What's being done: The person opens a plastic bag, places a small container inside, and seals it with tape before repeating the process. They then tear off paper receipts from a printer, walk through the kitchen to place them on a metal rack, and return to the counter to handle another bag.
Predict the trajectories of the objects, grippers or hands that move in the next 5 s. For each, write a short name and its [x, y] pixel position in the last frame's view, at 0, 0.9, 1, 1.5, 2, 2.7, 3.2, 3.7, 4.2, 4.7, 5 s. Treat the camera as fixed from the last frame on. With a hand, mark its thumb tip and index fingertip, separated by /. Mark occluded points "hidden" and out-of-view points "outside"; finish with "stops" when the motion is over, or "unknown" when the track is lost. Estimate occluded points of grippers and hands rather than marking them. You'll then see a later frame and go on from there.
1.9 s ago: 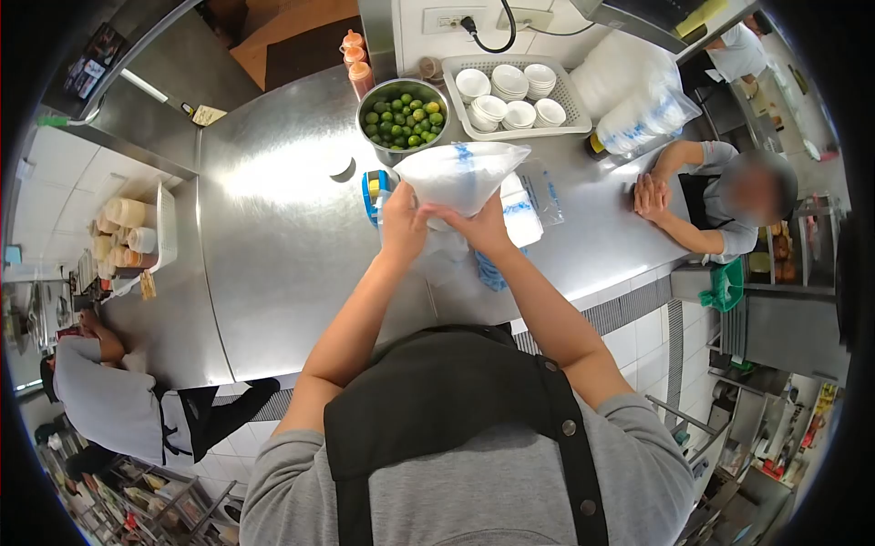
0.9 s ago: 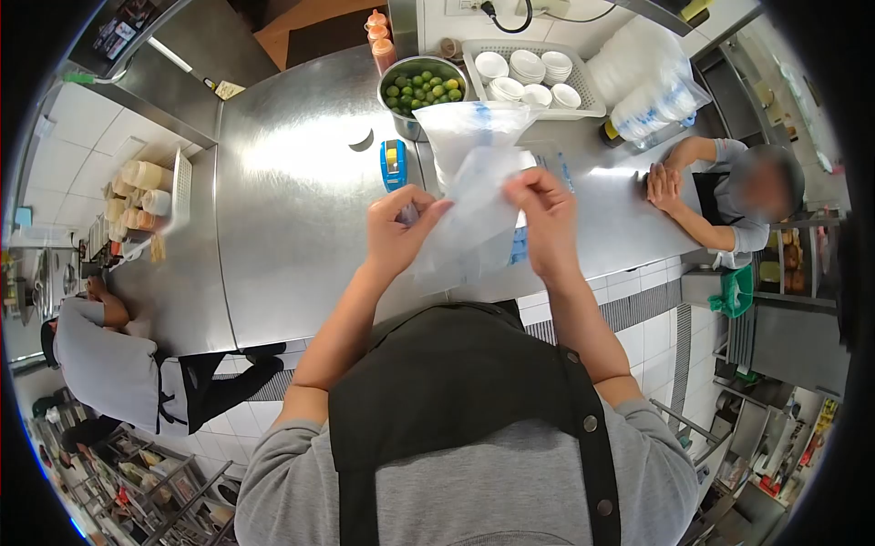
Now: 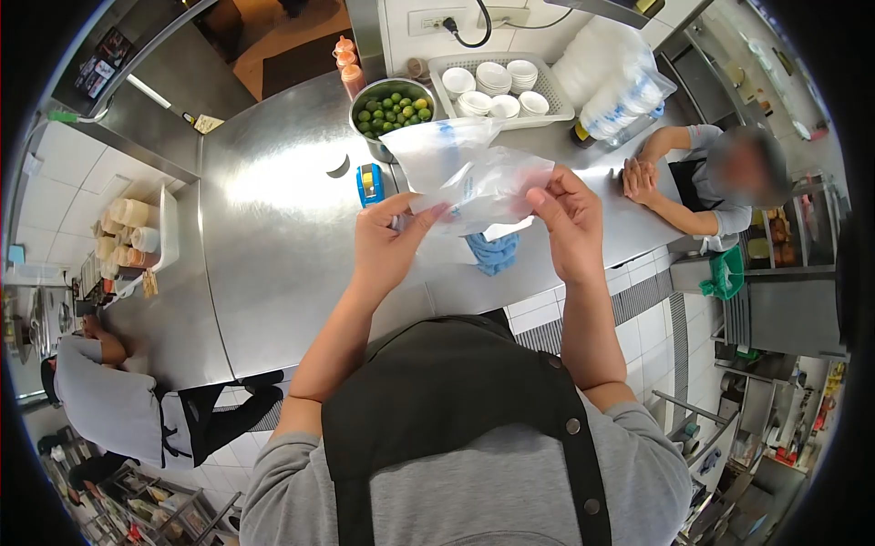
clear plastic bag with blue print: [485, 191] [435, 223] [436, 223] [450, 234] [462, 231] [445, 167] [440, 167] [435, 150] [440, 153] stops
clear plastic bag with blue print: hidden hidden hidden hidden hidden hidden hidden hidden hidden [381, 222] [413, 234]
left hand: [439, 211]/[443, 207] [448, 234]/[449, 200] [452, 235]/[453, 207] [459, 258]/[432, 253] [450, 260]/[446, 259] [406, 134]/[403, 136] [404, 124]/[409, 133] [388, 155]/[390, 150] [439, 172]/[415, 151] [309, 212]/[348, 180] [378, 257]/[404, 197]
right hand: [528, 194]/[524, 175] [466, 219]/[470, 210] [468, 222]/[475, 215] [471, 203]/[461, 206] [460, 244]/[448, 217] [486, 124]/[491, 126] [471, 122]/[466, 126] [463, 165]/[474, 135] [428, 194]/[451, 151] [473, 260]/[476, 242] [434, 255]/[440, 245]

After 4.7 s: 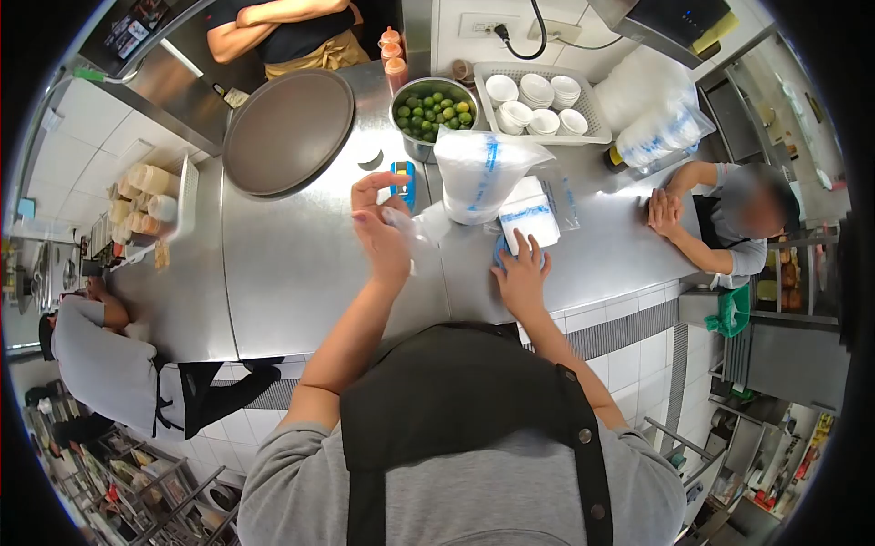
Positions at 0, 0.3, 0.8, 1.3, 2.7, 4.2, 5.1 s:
clear plastic bag with blue print: [421, 229] [453, 247] [487, 245] [479, 260] [556, 300] [481, 301] [503, 285]
left hand: [351, 211]/[390, 180] [421, 269]/[448, 208] [471, 249]/[451, 211] [452, 229]/[451, 218] [550, 408]/[582, 344] [468, 277]/[472, 256] [478, 265]/[475, 244]
right hand: [497, 271]/[502, 255] [470, 270]/[477, 260] [510, 244]/[529, 239] [510, 236]/[512, 239] [574, 246]/[591, 259] [471, 277]/[474, 273] [508, 237]/[515, 239]

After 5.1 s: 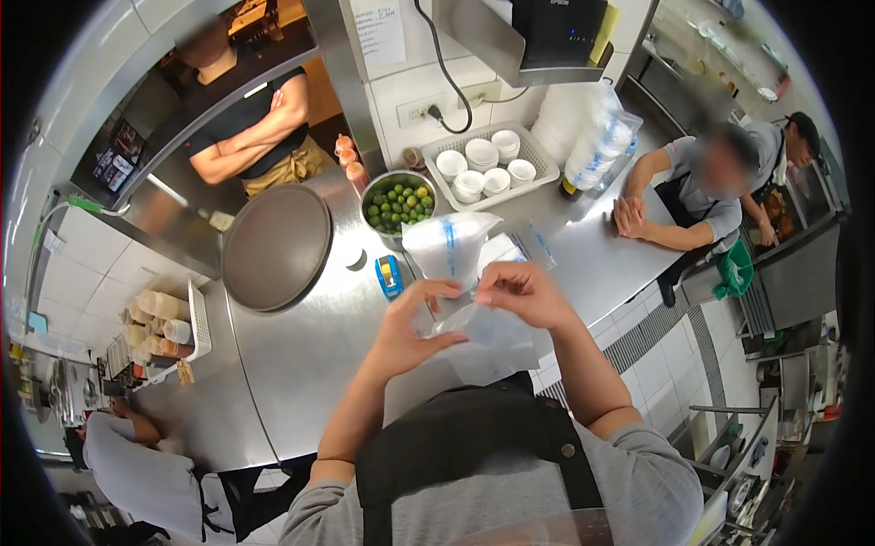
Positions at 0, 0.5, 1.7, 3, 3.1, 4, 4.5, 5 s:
clear plastic bag with blue print: [485, 339] [471, 340] [444, 248] [443, 239] stops
clear plastic bag with blue print: hidden hidden [437, 307] [446, 352] [456, 355] [484, 333] [449, 311] [419, 292]
white paper receipt: hidden hidden hidden hidden hidden [505, 237] [482, 223] [368, 235]
white paper receipt: hidden hidden hidden hidden hidden [511, 287] [506, 275] [602, 269]
white paper receipt: hidden hidden hidden hidden hidden [534, 331] [519, 330] [577, 293]
left hand: [461, 329]/[453, 314] [426, 328]/[434, 326] [416, 254]/[421, 259] [439, 324]/[441, 326] [450, 333]/[450, 336] [483, 262]/[509, 262] [476, 241]/[480, 241] [369, 254]/[373, 257]
right hand: [478, 299]/[484, 299] [492, 288]/[495, 290] [473, 242]/[466, 240] outside outside [554, 314]/[536, 284] [542, 327]/[525, 282] [590, 295]/[600, 276]

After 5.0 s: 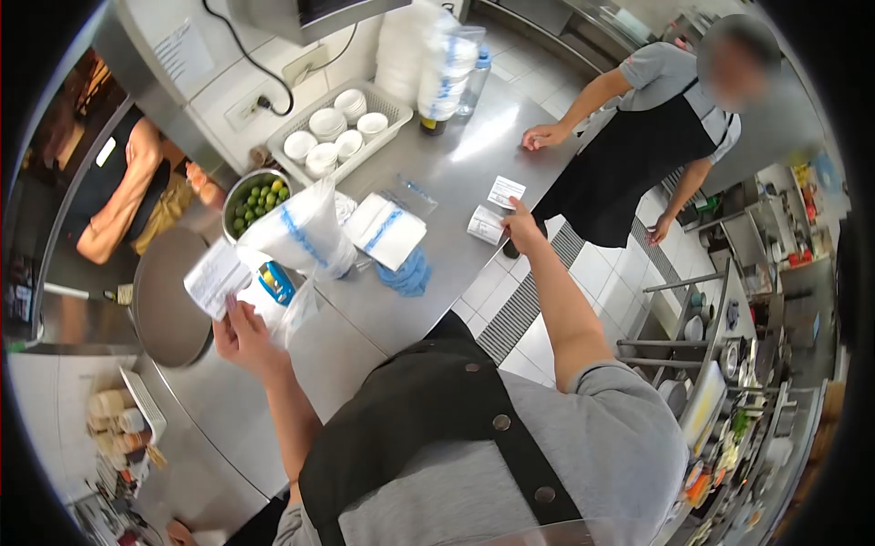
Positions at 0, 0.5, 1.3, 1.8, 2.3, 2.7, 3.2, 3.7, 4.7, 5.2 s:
clear plastic bag with blue print: [297, 314] [286, 335] [254, 366] [291, 373] [317, 423] [370, 515] outside outside outside outside
white paper receipt: [219, 278] [214, 310] [181, 369] [221, 375] [247, 441] [313, 534] outside outside outside outside
white paper receipt: [487, 225] [487, 217] [457, 227] [457, 233] [383, 355] outside hidden hidden hidden hidden
left hand: [229, 298]/[234, 298] [225, 329]/[225, 327] [195, 384]/[196, 384] [239, 381]/[239, 382] [268, 440]/[269, 440] [334, 533]/[336, 531] outside outside outside outside
right hand: [502, 225]/[508, 200] [500, 222]/[513, 195] [478, 230]/[473, 224] [477, 226]/[473, 222] [410, 292]/[404, 298] [275, 424]/[256, 427] [101, 512]/[101, 521] unknown

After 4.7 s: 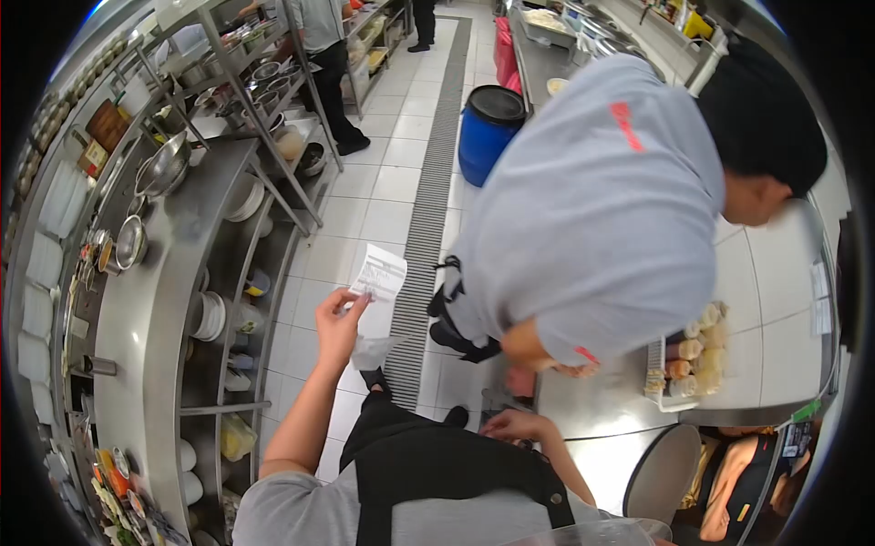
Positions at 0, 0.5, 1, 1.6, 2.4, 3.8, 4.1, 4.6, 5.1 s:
clear plastic bag with blue print: [372, 351] [318, 167] [339, 88] [350, 53] outside outside outside outside [352, 15]
white paper receipt: [379, 274] [304, 108] [334, 56] [355, 22] outside outside outside outside hidden
left hand: [365, 300]/[365, 300] [303, 127]/[306, 132] [330, 69]/[336, 71] [348, 40]/[350, 41] outside outside outside outside [356, 9]/[354, 12]
right hand: [489, 440]/[483, 436] [350, 282]/[353, 275] [364, 140]/[365, 145] [360, 25]/[358, 25] outside outside outside outside [355, 16]/[358, 18]

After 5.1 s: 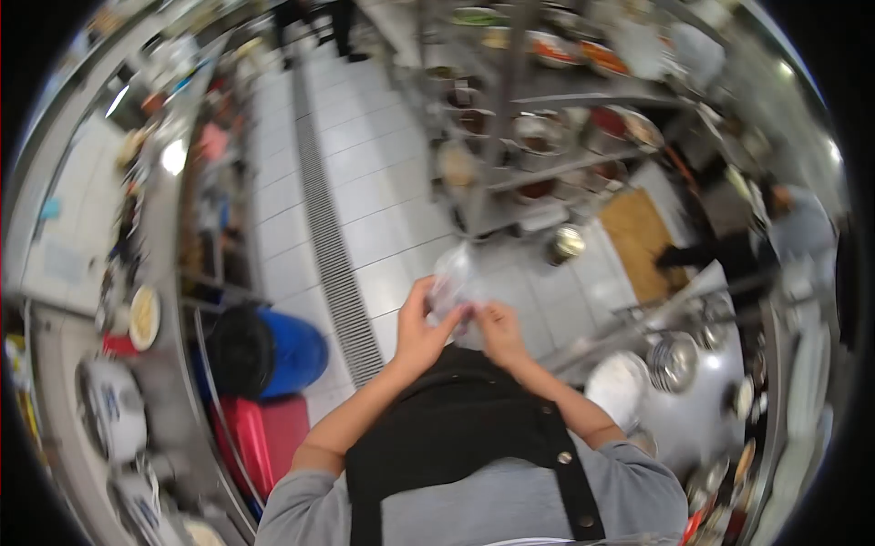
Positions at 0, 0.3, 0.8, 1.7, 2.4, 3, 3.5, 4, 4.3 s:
clear plastic bag with blue print: [454, 280] [366, 171] [293, 92] [257, 47] [256, 21] [247, 12] [227, 15] [200, 34] [184, 43]
left hand: [464, 307]/[447, 281] [333, 164]/[334, 168] [273, 107]/[275, 112] [257, 42]/[257, 41] [252, 20]/[251, 23] [241, 9]/[243, 10] [217, 17]/[219, 17] [192, 40]/[193, 40] [175, 48]/[175, 49]
right hand: [471, 310]/[459, 314] [391, 186]/[388, 178] [304, 67]/[302, 68] [259, 37]/[262, 40] [253, 17]/[254, 17] [253, 7]/[255, 7] [226, 17]/[227, 17] [198, 35]/[199, 34] [181, 43]/[181, 42]

